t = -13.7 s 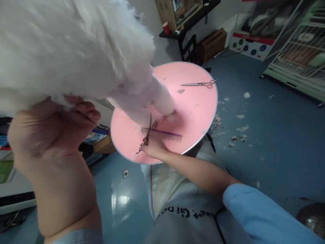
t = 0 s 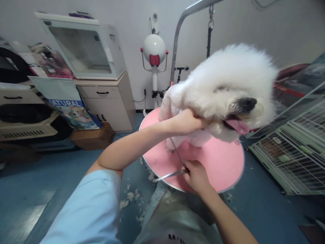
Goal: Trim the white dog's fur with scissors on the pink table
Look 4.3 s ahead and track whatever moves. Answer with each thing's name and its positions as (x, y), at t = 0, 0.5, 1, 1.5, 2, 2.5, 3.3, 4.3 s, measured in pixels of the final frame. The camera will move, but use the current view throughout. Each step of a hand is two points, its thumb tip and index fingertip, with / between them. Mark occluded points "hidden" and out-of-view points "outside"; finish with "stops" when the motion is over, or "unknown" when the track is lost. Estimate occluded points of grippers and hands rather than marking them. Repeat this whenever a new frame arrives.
curved steel grooming scissors: (173, 175) (181, 191) (159, 155) (162, 156) (180, 181) (185, 174) (162, 139) (161, 141)
purple grooming comb: (177, 153) (173, 157) (159, 148) (161, 148) (179, 170) (204, 166) stops
fluffy white dog: hidden (217, 96) (232, 99) (244, 102) (246, 104) (243, 99) (225, 107) (232, 103)
right hand: (188, 165)/(184, 167) (175, 176)/(175, 180) (146, 147)/(150, 148) (147, 150)/(151, 153) (170, 171)/(170, 173) (181, 176)/(182, 171) (151, 140)/(156, 139) (151, 142)/(155, 140)

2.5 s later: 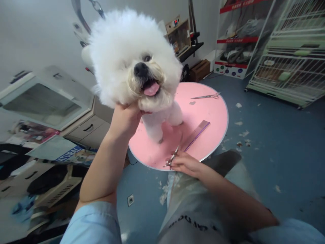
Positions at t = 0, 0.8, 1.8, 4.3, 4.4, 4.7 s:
curved steel grooming scissors: (173, 157) (147, 137) (147, 140) (160, 147) stops
fluffy white dog: (141, 73) (136, 90) (133, 84) hidden (143, 90) (140, 89)
left hand: (152, 100)/(144, 89) (150, 105)/(150, 92) (144, 105)/(141, 91) unknown
right hand: (168, 161)/(170, 156) (138, 144)/(142, 141) (139, 146)/(141, 142) (156, 161)/(159, 159) stops

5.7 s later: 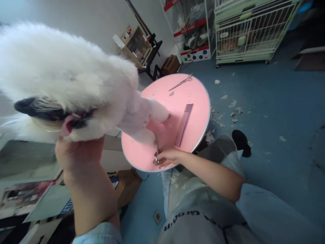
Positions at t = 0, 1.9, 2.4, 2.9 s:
curved steel grooming scissors: (158, 152) (144, 156) (147, 155) (150, 154)
right hand: (153, 164)/(154, 159) (130, 167)/(137, 162) (135, 168)/(142, 161) (140, 166)/(146, 158)

